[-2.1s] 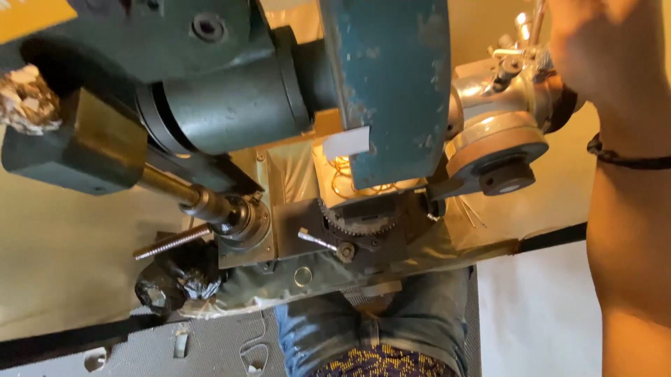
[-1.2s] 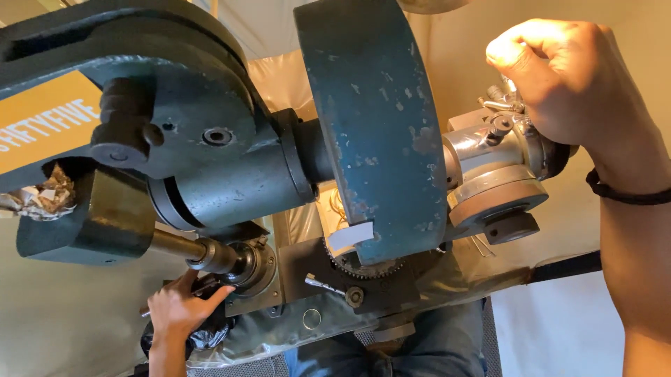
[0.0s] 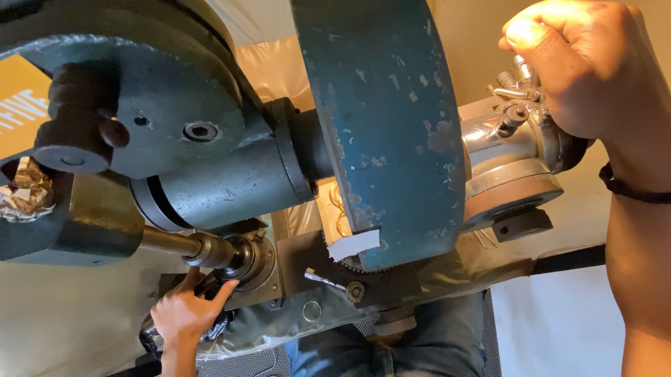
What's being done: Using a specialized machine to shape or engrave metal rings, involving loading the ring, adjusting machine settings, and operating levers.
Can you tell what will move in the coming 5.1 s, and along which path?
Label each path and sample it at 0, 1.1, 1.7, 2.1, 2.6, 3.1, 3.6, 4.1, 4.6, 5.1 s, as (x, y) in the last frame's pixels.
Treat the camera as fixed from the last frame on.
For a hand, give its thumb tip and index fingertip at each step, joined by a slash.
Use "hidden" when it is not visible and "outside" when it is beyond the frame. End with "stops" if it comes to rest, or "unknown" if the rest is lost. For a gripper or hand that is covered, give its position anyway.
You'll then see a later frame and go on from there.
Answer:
knurled steel lever handle: (189, 306) (197, 312) (201, 316) (202, 321) (204, 321) (201, 321) (195, 315) (198, 316) (191, 306) (196, 315)
left hand: (233, 284)/(205, 270) (239, 283)/(209, 305) (243, 282)/(200, 280) (245, 281)/(194, 275) (247, 279)/(194, 277) (243, 281)/(199, 289) (239, 283)/(202, 278) (242, 282)/(195, 267) (236, 282)/(207, 279) (239, 281)/(209, 301)
right hand: (524, 33)/(513, 62) (522, 34)/(506, 50) (523, 34)/(507, 51) (522, 37)/(513, 58) (522, 37)/(510, 55) (516, 37)/(547, 54) (516, 37)/(503, 54) (518, 38)/(505, 56) (535, 23)/(513, 39) (519, 33)/(502, 49)

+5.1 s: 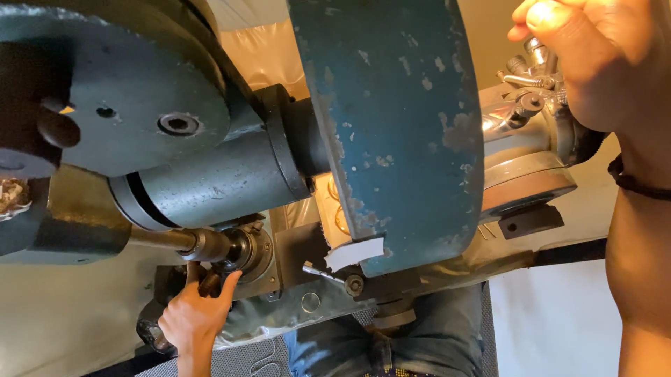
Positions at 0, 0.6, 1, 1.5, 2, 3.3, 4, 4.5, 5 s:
knurled steel lever handle: (192, 312) (184, 301) (188, 307) (187, 307) (178, 296) stops
left hand: (237, 275)/(206, 294) (232, 276)/(200, 267) (235, 276)/(206, 296) (232, 276)/(198, 266) (229, 276)/(198, 263) (229, 277)/(197, 263) (228, 277)/(194, 257) (229, 277)/(192, 256) (228, 275)/(198, 258)
right hand: (536, 16)/(516, 33) (551, 9)/(526, 26) (543, 12)/(521, 29) (542, 14)/(522, 28) (561, 7)/(534, 28) (564, 12)/(539, 34) (628, 131)/(579, 140) (572, 150)/(562, 158) (532, 163)/(535, 181)

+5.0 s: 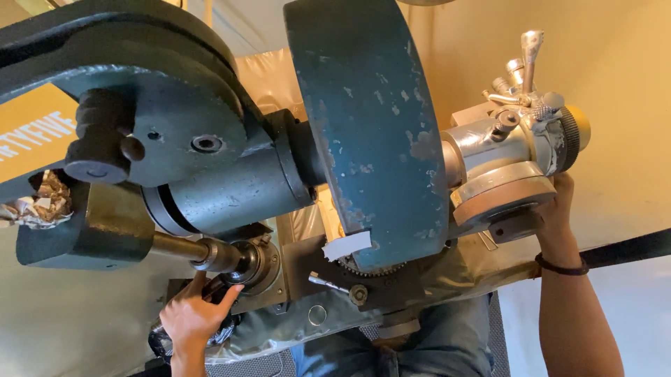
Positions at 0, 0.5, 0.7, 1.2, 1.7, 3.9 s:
knurled steel lever handle: (189, 306) (187, 307) (187, 308) (195, 311) (203, 317) (191, 308)
left hand: (238, 287)/(209, 271) (237, 288)/(207, 270) (237, 289)/(204, 268) (238, 290)/(208, 281) (243, 288)/(215, 299) (238, 289)/(209, 282)
right hand: (528, 173)/(532, 190) (527, 175)/(526, 188) (553, 152)/(539, 161) (525, 37)/(554, 76) (507, 34)/(501, 58) (522, 44)/(552, 70)

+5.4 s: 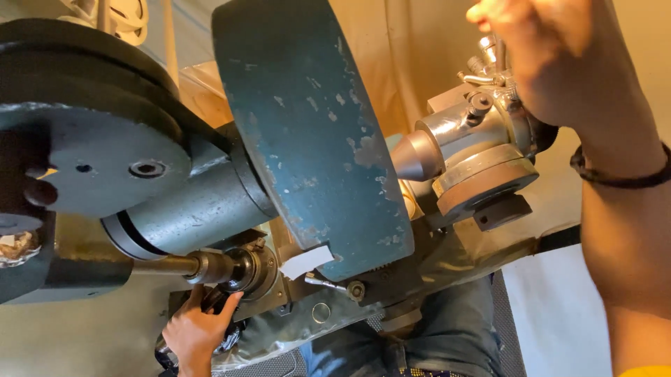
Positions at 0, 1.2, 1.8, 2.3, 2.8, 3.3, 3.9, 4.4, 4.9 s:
knurled steel lever handle: (192, 319) (194, 320) (194, 320) (194, 319) (193, 321) (206, 327) (208, 327) (198, 326) (207, 328)
left hand: (237, 293)/(205, 284) (238, 292)/(206, 283) (237, 293)/(206, 282) (237, 291)/(204, 280) (237, 293)/(207, 285) (242, 294)/(213, 307) (244, 294)/(216, 317) (239, 294)/(211, 298) (243, 294)/(199, 283)
right hand: (503, 8)/(497, 35) (514, 147)/(502, 145) (519, 167)/(535, 155) (558, 150)/(561, 140) (577, 101)/(559, 100) (506, 23)/(488, 25) outside/(466, 16) (476, 10)/(483, 47) (473, 7)/(482, 48)

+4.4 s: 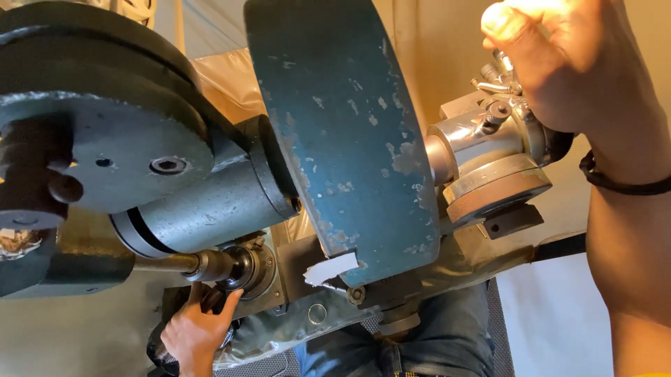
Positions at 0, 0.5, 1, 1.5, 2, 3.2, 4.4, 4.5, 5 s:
left hand: (238, 291)/(209, 295) (243, 291)/(198, 279) (239, 291)/(209, 298) (243, 290)/(196, 278) (237, 290)/(207, 295) (235, 292)/(204, 295) (236, 290)/(204, 291) (237, 291)/(208, 301) (244, 289)/(200, 286)
right hand: (504, 16)/(505, 53) (501, 12)/(505, 54) (512, 14)/(507, 49) (508, 19)/(505, 50) (511, 21)/(552, 54) (524, 17)/(540, 59) (524, 18)/(545, 60) (519, 15)/(552, 59) (513, 20)/(565, 57)

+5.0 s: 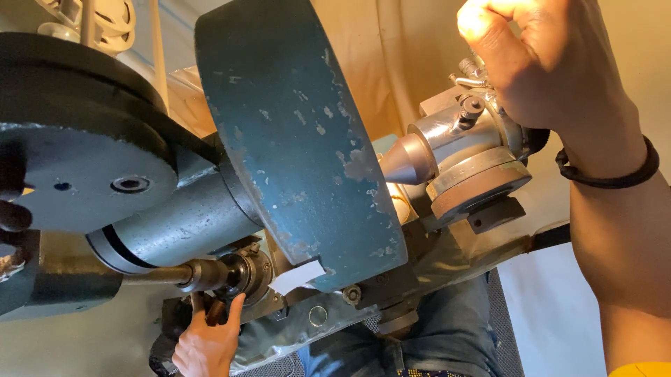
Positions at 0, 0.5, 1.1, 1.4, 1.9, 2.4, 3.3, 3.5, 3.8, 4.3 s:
knurled steel lever handle: (207, 335) (197, 333) (203, 335) (197, 331) (205, 334) (193, 332) (197, 332) (192, 331) (202, 334) (190, 330)
left hand: (242, 298)/(198, 297) (236, 300)/(206, 302) (238, 299)/(205, 312) (237, 300)/(206, 309) (241, 298)/(199, 296) (234, 300)/(205, 312) (236, 299)/(204, 311) (236, 300)/(208, 316) (240, 298)/(210, 318) (234, 300)/(203, 317)
right hand: (480, 18)/(532, 52) (484, 17)/(533, 48) (479, 18)/(534, 56) (485, 16)/(534, 54) (480, 18)/(538, 48) (493, 13)/(536, 58) (490, 18)/(540, 57) (488, 10)/(537, 53) (486, 15)/(537, 50) (491, 11)/(534, 56)

